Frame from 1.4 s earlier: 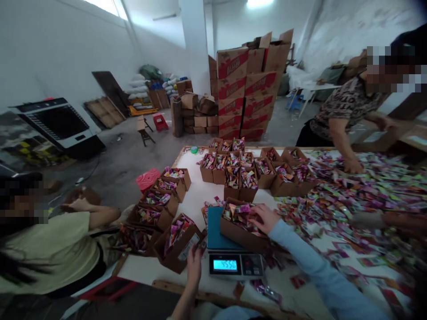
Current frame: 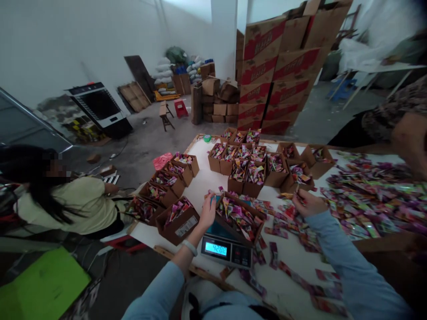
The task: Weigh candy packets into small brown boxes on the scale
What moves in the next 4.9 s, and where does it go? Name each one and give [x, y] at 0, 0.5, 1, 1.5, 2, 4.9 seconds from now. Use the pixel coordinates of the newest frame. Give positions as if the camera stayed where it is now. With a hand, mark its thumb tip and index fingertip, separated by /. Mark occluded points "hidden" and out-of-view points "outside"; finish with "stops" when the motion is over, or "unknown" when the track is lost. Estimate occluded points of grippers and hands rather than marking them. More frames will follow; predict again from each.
small brown box of candy: [238, 220] [237, 220] [236, 219] [240, 219] [237, 219] [148, 204]
left hand: [214, 199]/[214, 192] [215, 200]/[216, 195] [217, 203]/[218, 196] [215, 201]/[217, 195] [212, 202]/[213, 196] [142, 213]/[148, 211]
right hand: [292, 196]/[294, 200] [254, 208]/[251, 198] [232, 205]/[228, 204] [273, 197]/[275, 191] unknown

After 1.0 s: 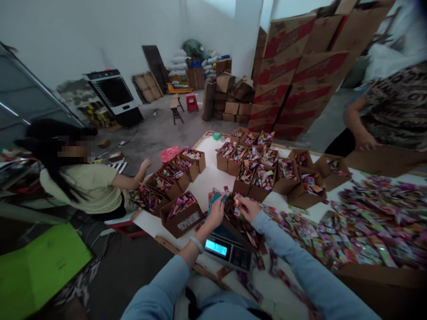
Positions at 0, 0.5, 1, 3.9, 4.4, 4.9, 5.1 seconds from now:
small brown box of candy: [243, 221] [246, 221] [243, 221] [154, 194] stops
small brown box of candy: hidden hidden hidden [229, 204] [241, 211] stops
left hand: [224, 202]/[225, 195] [222, 200]/[224, 194] [219, 200]/[220, 195] [148, 202]/[153, 201] [161, 193]/[154, 187] [227, 198]/[230, 190] [224, 199]/[228, 190]
right hand: [240, 206]/[236, 205] [284, 204]/[286, 197] unknown

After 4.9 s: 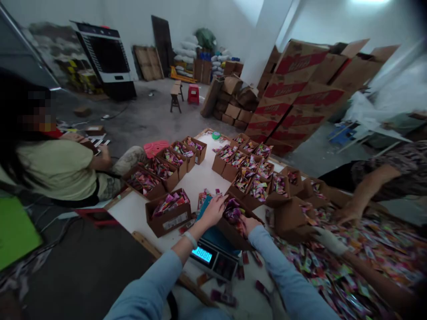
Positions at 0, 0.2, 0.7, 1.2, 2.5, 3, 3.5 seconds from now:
bunch of pink and yellow candy packets: hidden hidden [246, 214] [256, 210] [251, 212] [247, 209] [246, 215]
pink and white candy packet: hidden hidden hidden hidden hidden [241, 199] [214, 187]
left hand: [224, 204]/[228, 196] [221, 205]/[226, 195] [220, 206]/[225, 193] [222, 204]/[226, 191] [224, 199]/[226, 190] [246, 213]/[247, 211] [218, 191]/[217, 191]

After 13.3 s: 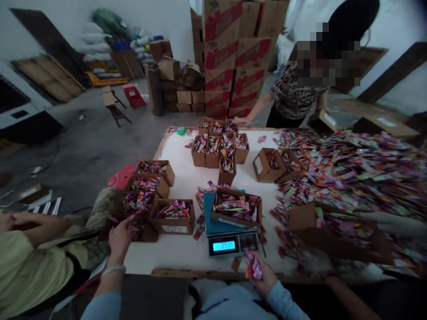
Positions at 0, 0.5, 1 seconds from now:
handful of pink candy packets: [254, 266] [250, 222] [248, 188]
left hand: [130, 222]/[131, 219] [242, 233]/[248, 231] [201, 214]/[200, 204]
right hand: [247, 276]/[242, 252] [238, 227]/[241, 223] [244, 198]/[244, 188]

